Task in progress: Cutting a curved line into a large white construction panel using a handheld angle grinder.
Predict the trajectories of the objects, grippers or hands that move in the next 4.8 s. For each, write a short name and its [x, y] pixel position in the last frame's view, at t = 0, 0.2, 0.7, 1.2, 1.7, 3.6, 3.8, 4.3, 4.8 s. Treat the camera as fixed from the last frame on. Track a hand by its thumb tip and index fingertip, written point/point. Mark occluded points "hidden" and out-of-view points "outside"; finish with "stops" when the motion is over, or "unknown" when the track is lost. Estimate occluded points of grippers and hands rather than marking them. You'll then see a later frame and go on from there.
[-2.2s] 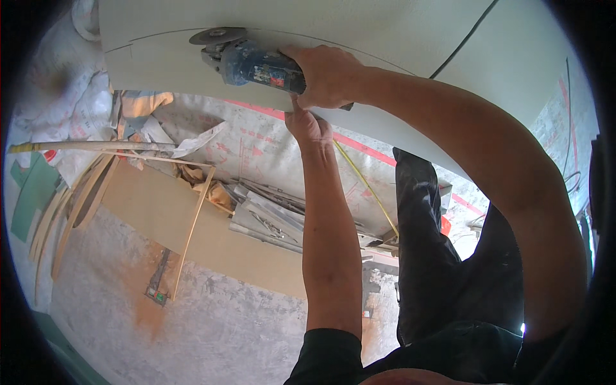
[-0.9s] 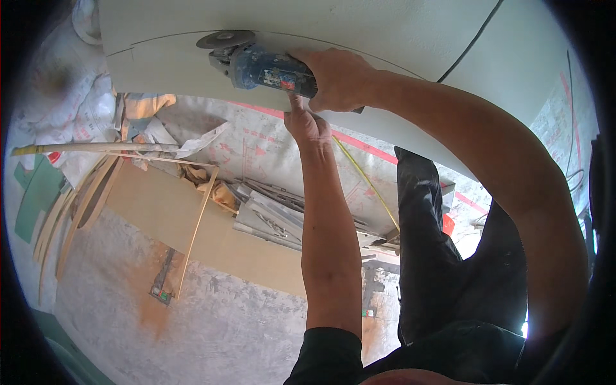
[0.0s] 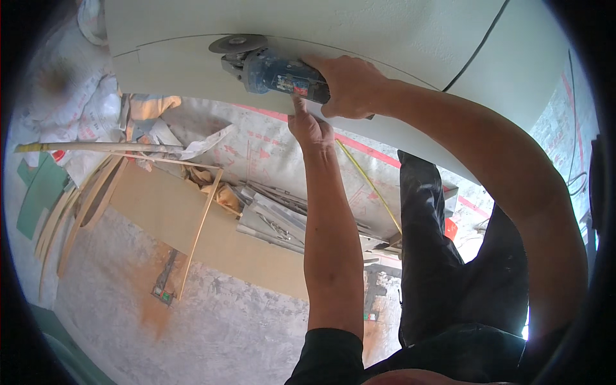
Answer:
blue corded angle grinder: [277, 73] [280, 73] [281, 74] [285, 74] [289, 75] [302, 78] [304, 78] [306, 77] [315, 80]
right hand: [332, 107]/[308, 59] [332, 108]/[310, 60] [336, 111]/[312, 64] [338, 112]/[315, 63] [341, 113]/[318, 64] [356, 118]/[332, 67] [357, 117]/[333, 67] [359, 117]/[334, 67] [368, 119]/[345, 69]

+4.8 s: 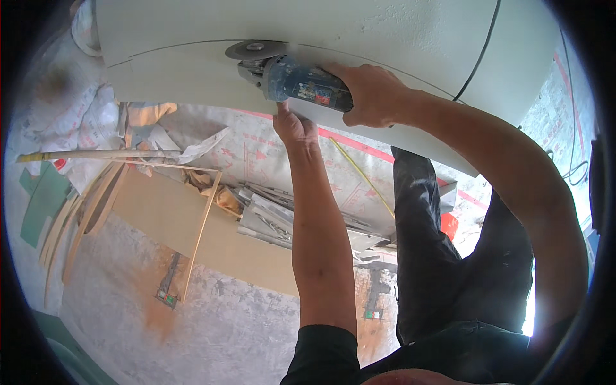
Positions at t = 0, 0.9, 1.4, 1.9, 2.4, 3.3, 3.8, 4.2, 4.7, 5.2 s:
blue corded angle grinder: [297, 80] [309, 83] [321, 84] [328, 88] [336, 89] [346, 93] [349, 94] [349, 94] [353, 95] [355, 98]
left hand: [278, 93]/[282, 83] [279, 91]/[282, 82] [272, 91]/[282, 82] [271, 94]/[281, 82] [269, 94]/[278, 85] stops
right hand: [352, 115]/[327, 67] [362, 121]/[338, 72] [374, 123]/[350, 72] [381, 127]/[356, 75] [389, 132]/[365, 79] [398, 136]/[374, 83] [400, 136]/[379, 84] [400, 135]/[377, 85] [405, 138]/[381, 87] [406, 138]/[383, 88]

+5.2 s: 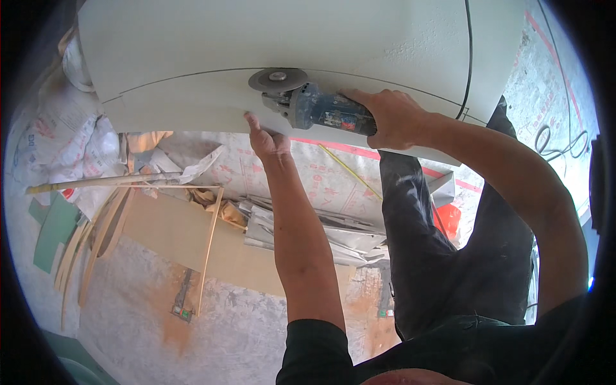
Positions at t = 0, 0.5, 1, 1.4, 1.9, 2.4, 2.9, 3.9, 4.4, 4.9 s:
blue corded angle grinder: [321, 107] [321, 105] [322, 106] [323, 107] [326, 109] [328, 108] [333, 108] [340, 110] stops
right hand: [376, 138]/[347, 93] [377, 137]/[349, 92] [377, 138]/[349, 92] [377, 139]/[350, 95] [380, 141]/[353, 95] [385, 141]/[357, 96] [387, 140]/[359, 94] [393, 143]/[365, 97] stops

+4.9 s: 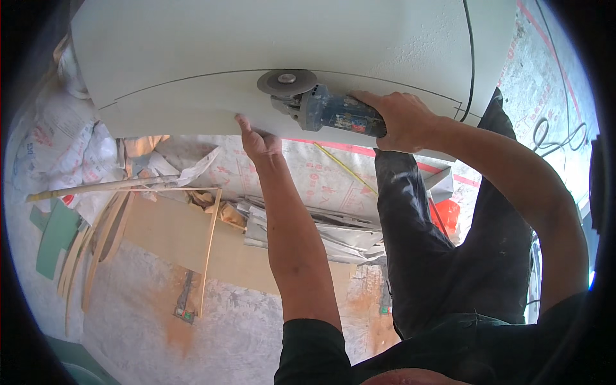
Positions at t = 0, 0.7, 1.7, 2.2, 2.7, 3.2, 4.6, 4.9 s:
blue corded angle grinder: [330, 109] [334, 109] [344, 112] [348, 113] [354, 113] [358, 114] [377, 118] [379, 118]
right hand: [384, 141]/[357, 96] [389, 143]/[360, 97] [397, 145]/[369, 99] [400, 145]/[372, 99] [404, 149]/[379, 101] [413, 147]/[384, 101] [428, 151]/[401, 105] [428, 152]/[403, 106]

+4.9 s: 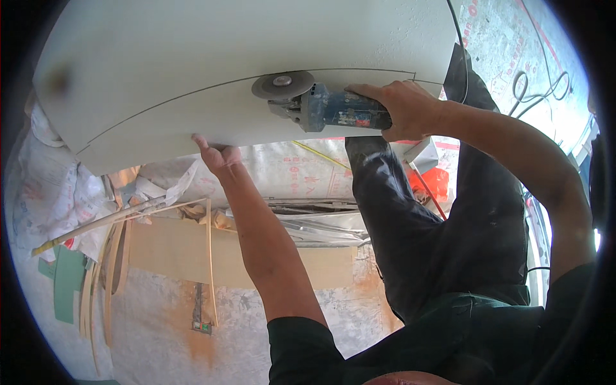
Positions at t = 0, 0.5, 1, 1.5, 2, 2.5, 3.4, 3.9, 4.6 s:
blue corded angle grinder: [330, 107] [340, 106] [350, 106] [356, 106] [365, 107] [372, 106] [384, 106] [394, 108] [403, 109]
right hand: [389, 131]/[353, 89] [397, 133]/[362, 90] [405, 134]/[372, 89] [412, 134]/[379, 90] [418, 133]/[386, 92] [424, 133]/[391, 87] [434, 137]/[404, 90] [444, 136]/[413, 91] [453, 134]/[420, 92]

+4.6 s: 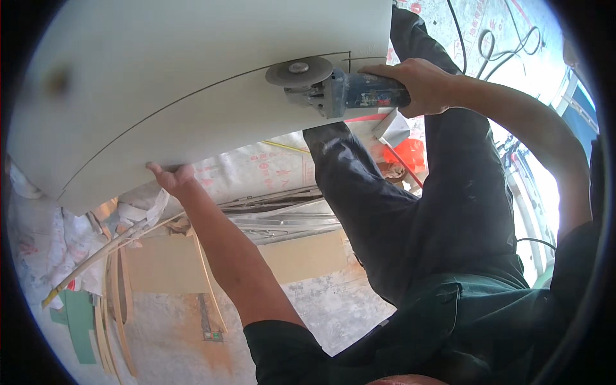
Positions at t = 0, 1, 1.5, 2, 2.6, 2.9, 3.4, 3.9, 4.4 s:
blue corded angle grinder: [348, 91] [354, 89] [354, 90] [338, 98] outside outside outside outside outside
left hand: [145, 161]/[151, 148] [145, 162]/[150, 147] [142, 165]/[148, 150] [148, 157]/[154, 146] [155, 142]/[163, 128] [157, 142]/[164, 128] [160, 140]/[167, 126] stops
right hand: [408, 108]/[363, 69] [413, 105]/[369, 68] [412, 106]/[368, 67] [401, 114]/[353, 78] [275, 13]/outside outside [197, 3]/outside outside outside

